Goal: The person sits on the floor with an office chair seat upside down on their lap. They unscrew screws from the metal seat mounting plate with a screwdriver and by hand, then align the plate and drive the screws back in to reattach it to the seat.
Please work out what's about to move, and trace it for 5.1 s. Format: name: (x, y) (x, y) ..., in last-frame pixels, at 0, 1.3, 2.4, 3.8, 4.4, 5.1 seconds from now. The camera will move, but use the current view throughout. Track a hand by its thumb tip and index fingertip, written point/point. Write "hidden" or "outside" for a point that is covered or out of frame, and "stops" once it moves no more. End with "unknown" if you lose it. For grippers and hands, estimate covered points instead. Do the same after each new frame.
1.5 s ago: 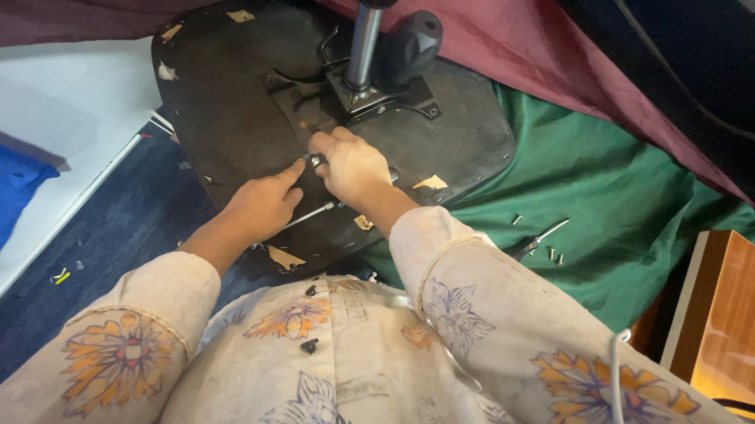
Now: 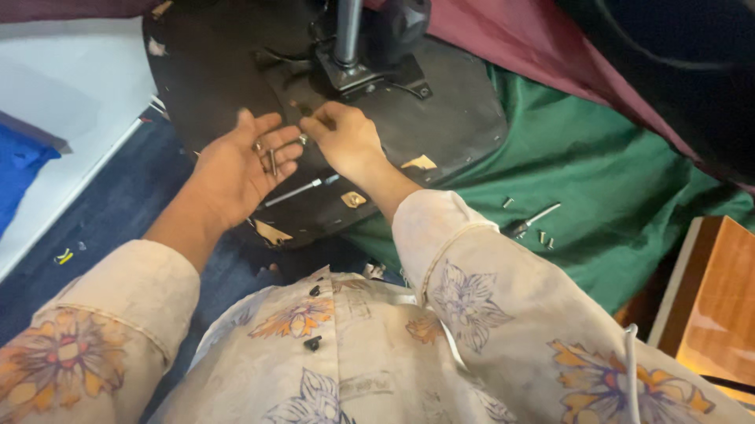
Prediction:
black office chair seat: (321, 106) (405, 147) (434, 92) stops
black chair wheel base: (672, 65) (476, 23) hidden hidden hidden hidden
silver mounting screw: (260, 148) (377, 204) hidden hidden hidden hidden
left hand: (245, 111)/(280, 120) (396, 154)/(391, 165) (396, 171)/(401, 164) (382, 167)/(378, 157) (383, 171)/(377, 161) (372, 179)/(369, 168)
right hand: (305, 121)/(314, 126) (523, 85)/(574, 26) (334, 125)/(332, 48) (441, 97)/(439, 87) (434, 101)/(434, 98) (431, 96)/(429, 84)

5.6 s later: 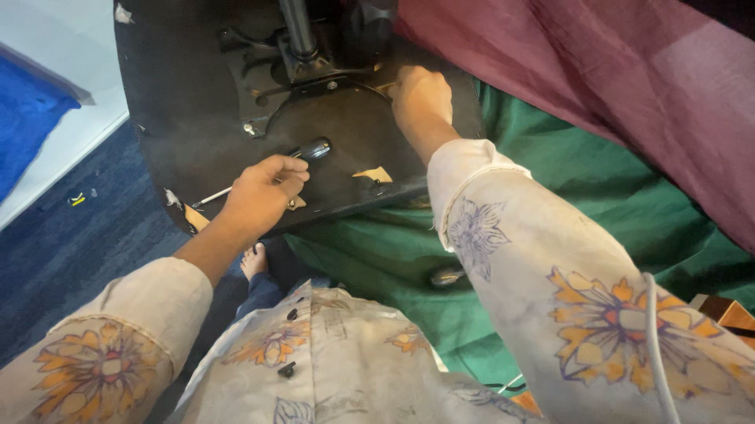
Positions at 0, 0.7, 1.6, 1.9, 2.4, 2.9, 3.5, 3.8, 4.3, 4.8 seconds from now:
black office chair seat: (297, 94) (297, 94) (297, 94) (297, 94) (297, 94) (297, 94) (297, 94) (297, 94) (117, 131) (60, 125)
black chair wheel base: hidden hidden hidden hidden hidden hidden hidden hidden (202, 50) (286, 124)
left hand: (299, 181)/(304, 168) (296, 183)/(301, 170) (296, 185)/(299, 172) (297, 186)/(301, 174) (296, 189)/(298, 176) (288, 200)/(293, 184) (211, 202)/(220, 184) (163, 196)/(175, 177) (80, 175)/(98, 157) (99, 166)/(119, 152)
right hand: (391, 86)/(401, 86) (388, 92)/(401, 90) (383, 106)/(403, 97) (389, 101)/(398, 98) (392, 103)/(394, 94) (378, 109)/(396, 108) (289, 164)/(292, 150) (245, 148)/(254, 133) outside outside

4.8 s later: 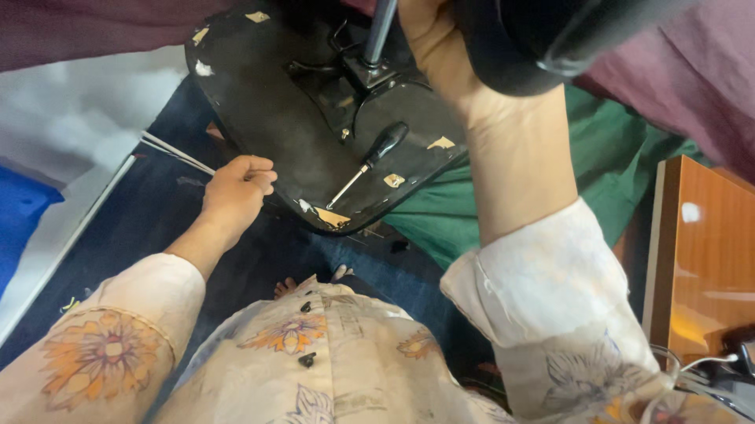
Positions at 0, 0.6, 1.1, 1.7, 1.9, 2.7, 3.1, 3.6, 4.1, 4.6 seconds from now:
black office chair seat: (336, 106) (340, 93) (340, 93) (343, 103) (351, 104) (426, 105) (444, 110) (498, 115) (494, 125) (484, 111)
black chair wheel base: (554, 35) outside stops
silver mounting screw: hidden (282, 139) (312, 118) hidden hidden hidden hidden hidden hidden (456, 137)
green cloth: (608, 171) (608, 171) (608, 171) (608, 171) (608, 171) (608, 171) (608, 171) (579, 188) (609, 188) outside
left hand: (267, 176)/(270, 165) (284, 103)/(306, 101) (283, 111)/(272, 108) (275, 144)/(279, 159) (283, 149)/(291, 165) (355, 174)/(362, 197) (380, 182)/(387, 206) (400, 190)/(406, 210) (404, 212)/(415, 229) (414, 232)/(415, 252)
right hand: outside (317, 88)/(317, 73) (320, 116)/(327, 105) (385, 165)/(380, 159) (410, 192)/(417, 192) (479, 169)/(456, 174) (505, 172)/(478, 184) (513, 213)/(517, 210) (526, 197)/(518, 195) (476, 142)/(474, 135)

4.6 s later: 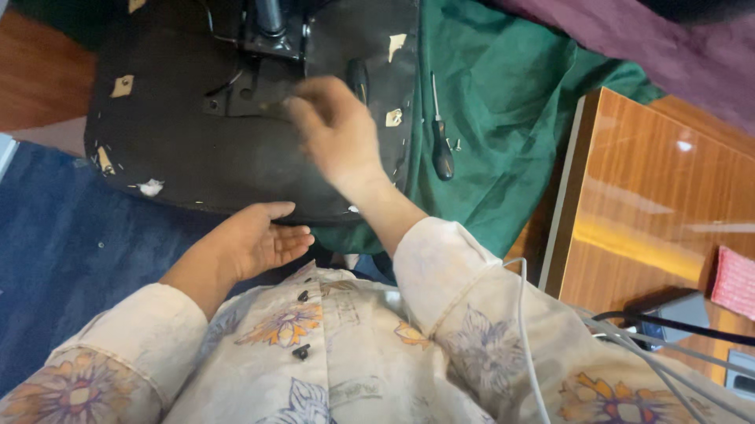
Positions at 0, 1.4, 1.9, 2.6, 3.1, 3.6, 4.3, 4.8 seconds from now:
silver mounting screw: (274, 106) (176, 110) (230, 123) (200, 113) (176, 88) (172, 92) (157, 87) (147, 72)
left hand: (289, 207)/(297, 227) (202, 116)/(200, 107) (230, 129)/(227, 105) (205, 121)/(204, 107) (188, 95)/(183, 89) (187, 106)/(189, 93) (176, 105)/(175, 70) (179, 89)/(176, 70)
right hand: (297, 110)/(302, 100) outside outside outside outside (235, 24)/outside (256, 75)/outside (256, 82)/(270, 26)

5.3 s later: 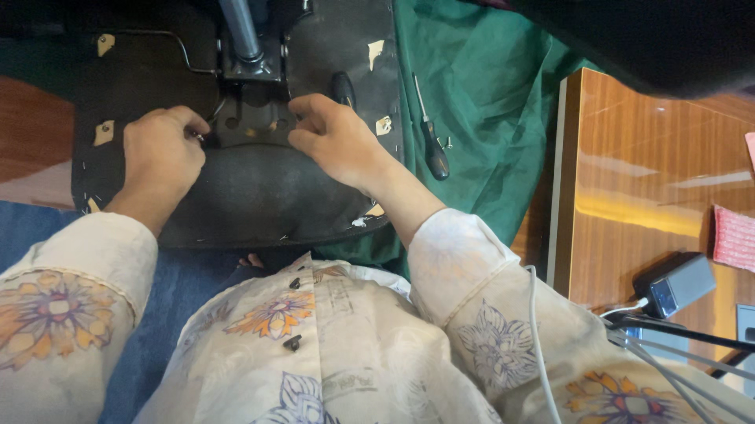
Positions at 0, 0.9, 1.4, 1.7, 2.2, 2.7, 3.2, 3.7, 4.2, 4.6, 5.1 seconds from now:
black office chair seat: (238, 120) (238, 120) (238, 120) (224, 101) (234, 84) (237, 92) stops
black chair wheel base: (655, 41) (655, 41) (655, 41) (655, 41) (655, 41) (655, 41) (655, 41) outside hidden hidden hidden
large black-handled screwdriver: (343, 92) (343, 92) (343, 92) (343, 92) (343, 92) (339, 65) (487, 71) (519, 15) (281, 84) (412, 28) (485, 34)
silver mounting screw: (198, 137) (190, 119) (185, 108) stops
left hand: (195, 134)/(204, 128) (184, 131)/(181, 123) (150, 136)/(138, 120) (68, 196)/(71, 224) (96, 182)/(122, 201) (194, 175)/(178, 149) (298, 173)/(285, 151) (285, 177)/(270, 162) (282, 183)/(267, 168) (282, 158)/(259, 131) (305, 146)/(275, 108)
right hand: (296, 137)/(294, 104) (327, 145)/(328, 131) (358, 136)/(364, 122) (361, 148)/(393, 125) (362, 111)/(386, 84) (356, 103)/(369, 54) (354, 50)/(366, 25) outside unknown

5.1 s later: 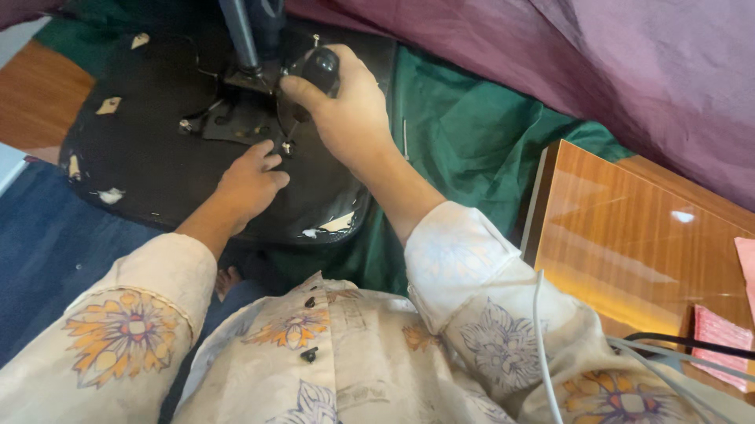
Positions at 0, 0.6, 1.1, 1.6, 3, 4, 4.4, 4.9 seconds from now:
silver mounting screw: (287, 147) (292, 149) (302, 155) (314, 155) (306, 143) (307, 146) (307, 148) (312, 152)
left hand: (282, 179)/(267, 143) (291, 180)/(282, 145) (302, 187)/(292, 150) (313, 191)/(298, 150) (304, 194)/(284, 140) (303, 197)/(285, 146) (312, 197)/(299, 161) (361, 309)/(362, 310)
right hand: (289, 84)/(314, 63) (282, 90)/(305, 58) (259, 82)/(269, 38) (290, 94)/(271, 48) (271, 84)/(249, 51) (274, 80)/(260, 51) (279, 83)/(258, 53) (278, 93)/(262, 75)

